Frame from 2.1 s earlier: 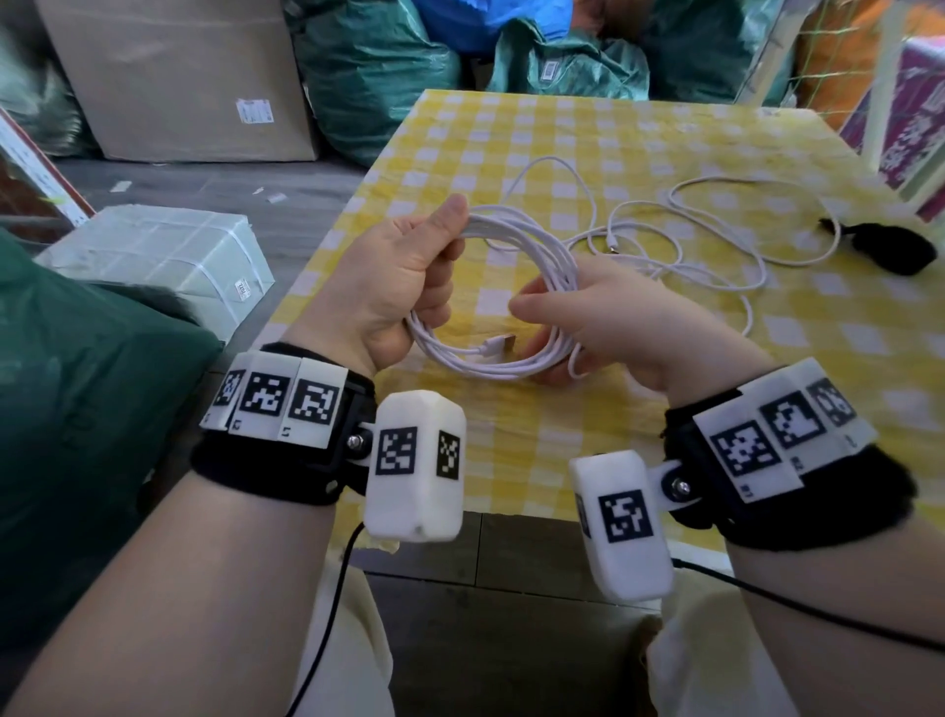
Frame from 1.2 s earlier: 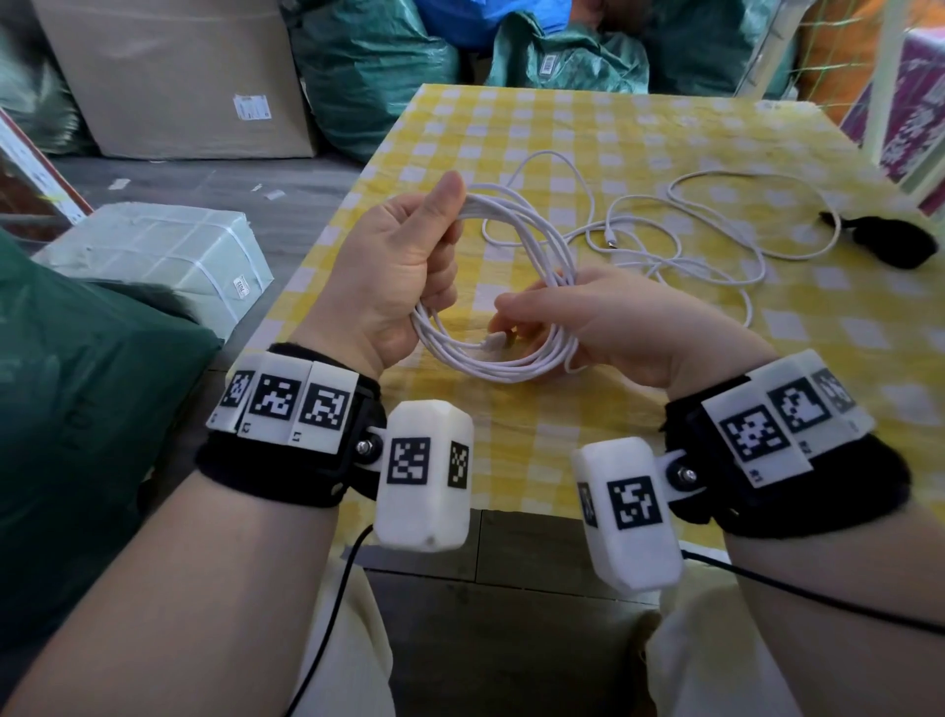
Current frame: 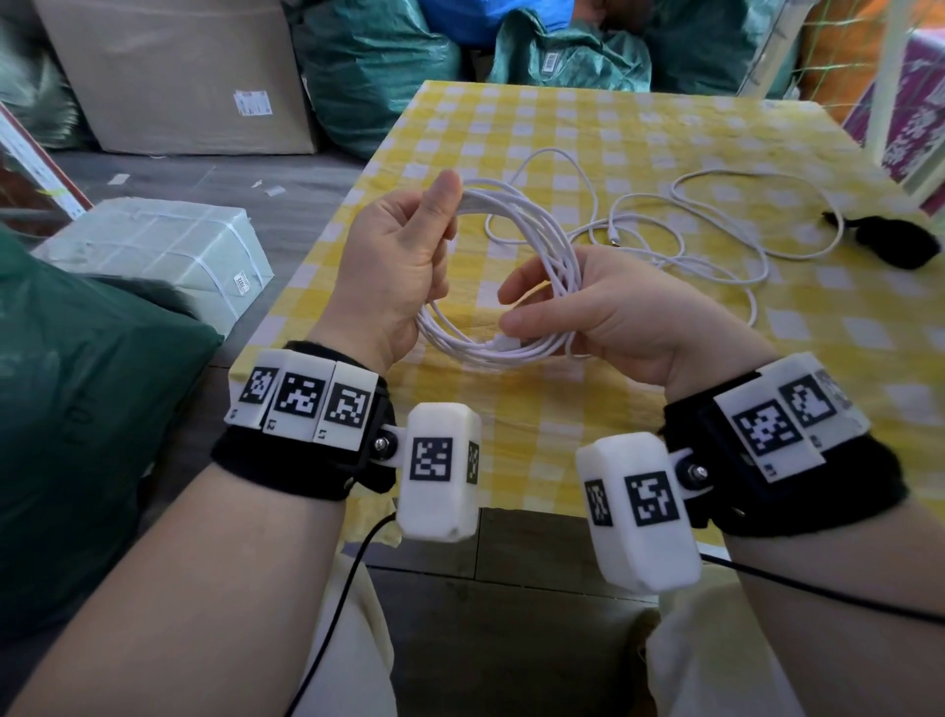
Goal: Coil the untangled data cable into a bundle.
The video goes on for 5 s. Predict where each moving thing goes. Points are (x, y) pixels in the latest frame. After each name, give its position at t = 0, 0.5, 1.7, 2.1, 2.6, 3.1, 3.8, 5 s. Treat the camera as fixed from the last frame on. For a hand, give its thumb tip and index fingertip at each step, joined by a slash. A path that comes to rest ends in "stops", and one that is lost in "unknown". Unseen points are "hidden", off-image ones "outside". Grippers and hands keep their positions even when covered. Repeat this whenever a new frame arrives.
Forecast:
white data cable: (555, 251) (552, 252) (546, 259) (549, 231) (556, 194) (536, 191) (545, 199) (524, 244)
left hand: (449, 172)/(443, 239) (453, 168)/(445, 237) (518, 269)/(502, 246) (487, 169)/(458, 245) (442, 135)/(417, 208) (483, 200)/(498, 252) (446, 188)/(437, 228) (515, 271)/(521, 259)
right hand: (491, 337)/(499, 302) (505, 351)/(511, 322) (507, 358)/(524, 354) (513, 280)/(524, 291) (533, 230)/(529, 252) (558, 201)/(568, 237) (519, 234)/(531, 253) (517, 262)/(530, 283)

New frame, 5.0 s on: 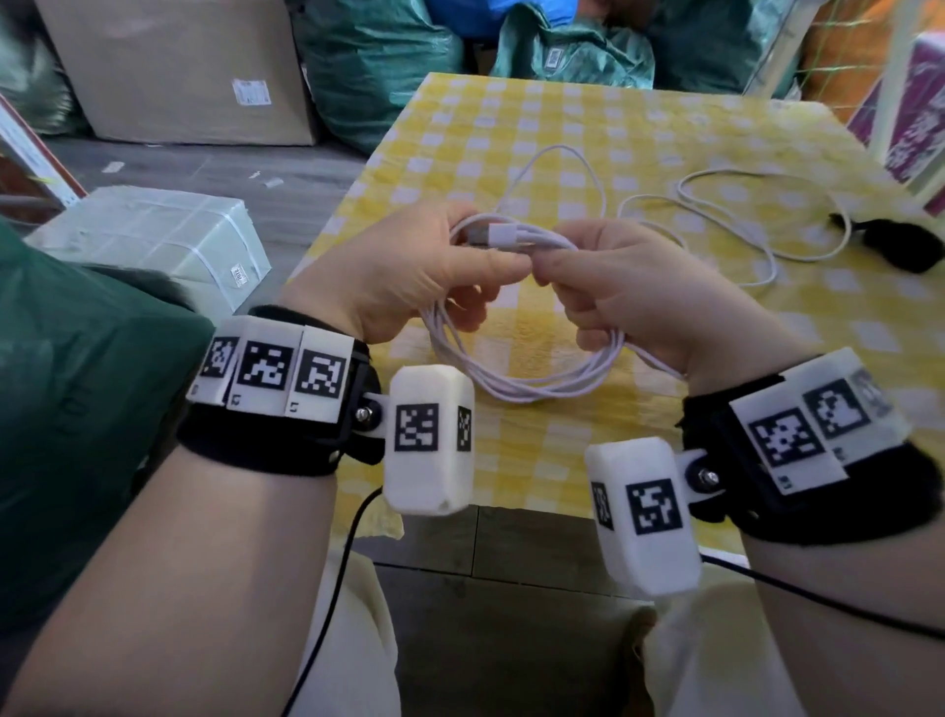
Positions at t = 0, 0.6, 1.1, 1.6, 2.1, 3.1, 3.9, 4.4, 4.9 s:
white data cable: (534, 239) (543, 270) (573, 179) (569, 232) (565, 200) (560, 281) (536, 242) (565, 266) (556, 246)
left hand: (526, 267)/(531, 255) (556, 236)/(529, 285) (469, 136)/(452, 215) (556, 207)/(518, 274) (493, 160)/(493, 235) (477, 181)/(455, 242) (415, 149)/(409, 214) (482, 175)/(461, 239) (498, 182)/(477, 245)
right hand: (527, 258)/(541, 280) (501, 288)/(517, 310) (555, 212)/(563, 242) (532, 254)/(545, 281) (553, 235)/(559, 253) (543, 254)/(563, 221) (579, 231)/(556, 260) (609, 198)/(571, 196) (501, 262)/(528, 288)

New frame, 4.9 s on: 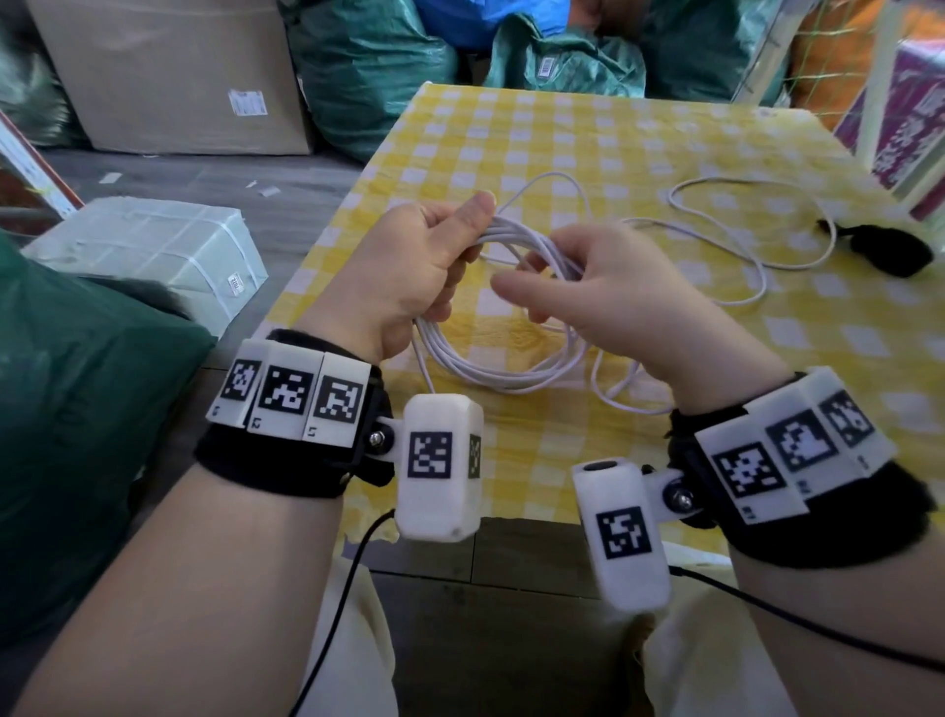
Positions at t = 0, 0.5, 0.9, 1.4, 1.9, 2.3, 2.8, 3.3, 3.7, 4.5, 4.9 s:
white data cable: (546, 254) (544, 188) (561, 215) (532, 219) (527, 217) (540, 212) (559, 303) (535, 220) (606, 197) (563, 200) (565, 218)
left hand: (490, 193)/(469, 254) (474, 163)/(471, 235) (515, 186)/(486, 244) (513, 213)/(505, 247) (518, 229)/(499, 246) (458, 158)/(435, 224) (474, 171)/(468, 223) (520, 279)/(520, 232) (508, 280)/(522, 229) (499, 217)/(496, 269) (552, 290)/(519, 328)
right hand: (493, 271)/(520, 296) (557, 213)/(576, 213) (536, 241)/(549, 240) (526, 236)/(530, 262) (524, 241)/(533, 266) (524, 244)/(528, 275) (530, 200)/(514, 248) (635, 122)/(618, 173) (671, 127)/(669, 177) (604, 150)/(590, 179) (588, 165)/(567, 194)

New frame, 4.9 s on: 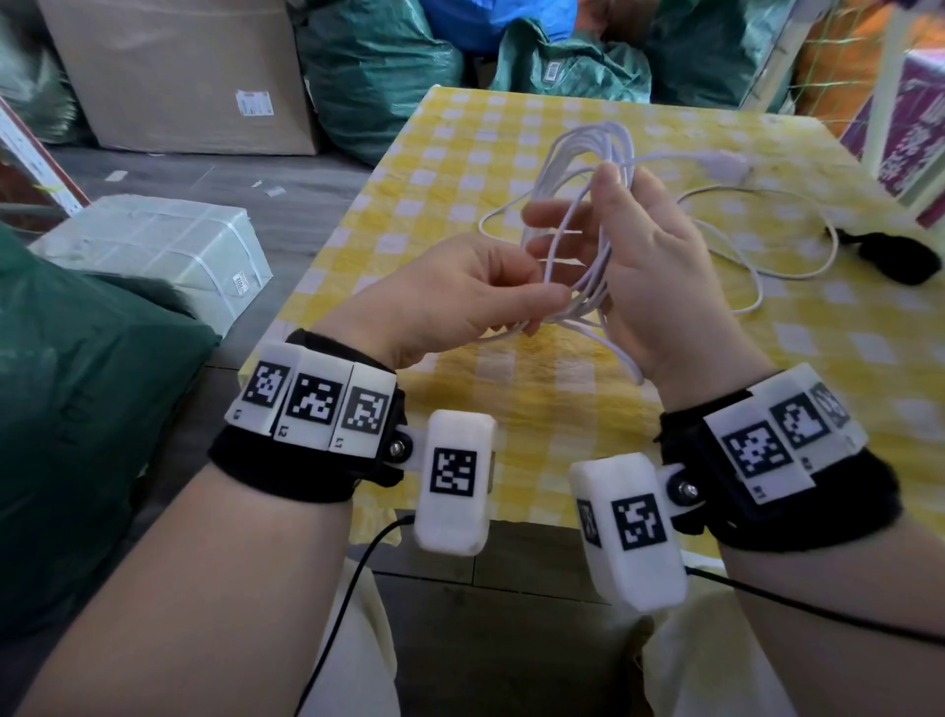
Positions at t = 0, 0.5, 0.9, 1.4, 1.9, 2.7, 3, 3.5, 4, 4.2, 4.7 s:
white data cable: (579, 222) (564, 255) (577, 238) (627, 265) (646, 291) (642, 285) (632, 374) (613, 509) (582, 362) (607, 469) (592, 322)
left hand: (564, 293)/(531, 330) (550, 257)/(530, 255) (542, 266)/(554, 252) (530, 123)/(575, 181) (601, 62)/(571, 209) (616, 98)/(576, 146) (648, 121)/(489, 299) (668, 388)/(694, 351) (567, 124)/(642, 194) (589, 364)/(606, 354) (551, 65)/(423, 195)
right hand: (603, 170)/(582, 198) (638, 176)/(634, 214) (709, 125)/(688, 188) (798, 141)/(743, 110) outside (706, 111)/(753, 52) (652, 206)/(697, 205) (584, 402)/outside (617, 310)/(595, 283) (594, 346)/(567, 230) (619, 261)/(658, 267)

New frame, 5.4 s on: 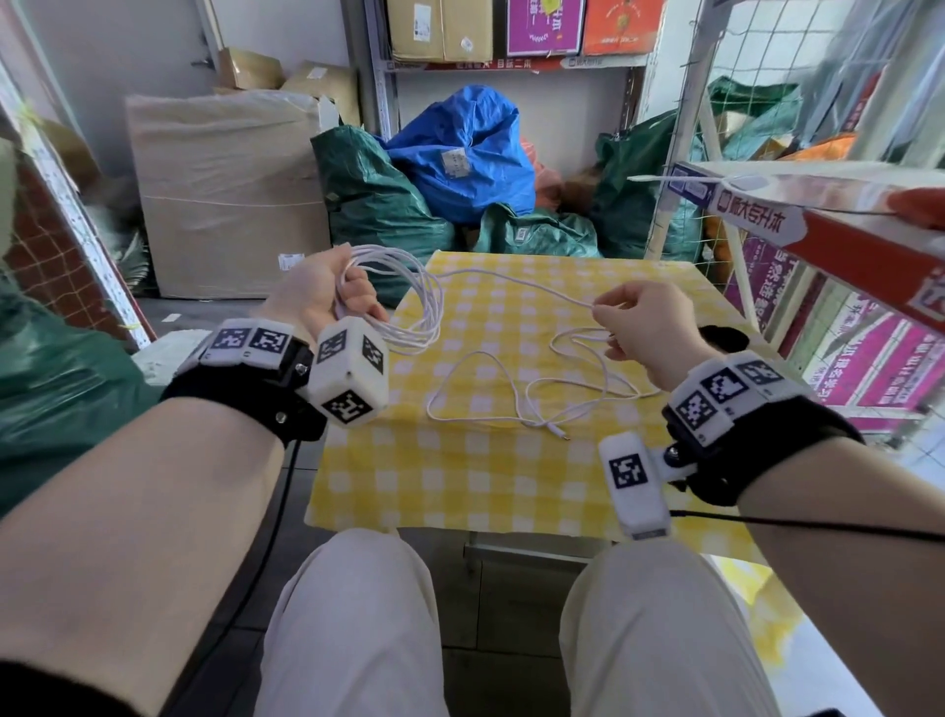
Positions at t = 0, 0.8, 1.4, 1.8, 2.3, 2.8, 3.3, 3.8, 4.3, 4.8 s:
white data cable: (413, 303) (485, 298) (488, 357) (517, 335) (505, 312) (441, 264) (409, 276) (407, 288) (400, 316) (408, 268)
left hand: (349, 244)/(347, 271) (505, 280)/(510, 285) (510, 313)/(490, 348) (483, 268)/(483, 299) (471, 242)/(479, 261) (364, 205)/(374, 226) (383, 211)/(375, 229) (424, 263)/(421, 270) (390, 256)/(383, 268) (392, 207)/(394, 222)
right hand: (600, 303)/(594, 308) (487, 371)/(506, 347) (571, 307)/(548, 313) (560, 286)/(539, 292) (506, 330)/(505, 293) (545, 281)/(553, 288) (513, 346)/(508, 349) (492, 290)/(487, 298) (560, 300)/(569, 327) (489, 359)/(501, 387)

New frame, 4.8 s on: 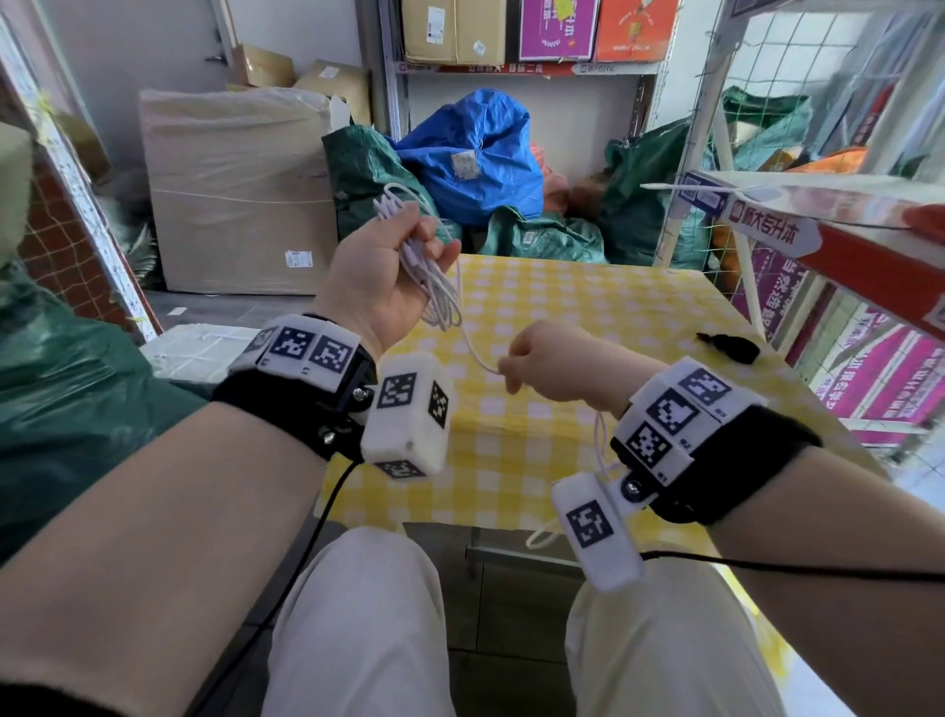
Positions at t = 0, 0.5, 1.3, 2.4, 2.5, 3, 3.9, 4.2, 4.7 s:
white data cable: (428, 269) (464, 319) (514, 339) (484, 289) (478, 290) (483, 300) (498, 323) (505, 323) (523, 312)
left hand: (414, 209)/(417, 223) (489, 296)/(490, 306) (506, 265)/(508, 286) (450, 215)/(455, 231) (471, 220)/(465, 236) (509, 277)/(511, 290) (489, 264)/(493, 284) (504, 270)/(507, 290) (502, 261)/(509, 281)
right hand: (505, 362)/(516, 390) (475, 321)/(494, 363) (517, 270)/(529, 307) (563, 342)/(575, 365) (542, 353)/(558, 376) (507, 333)/(520, 361) (521, 323)/(531, 311) (535, 301)/(553, 297) (541, 277)/(514, 308)

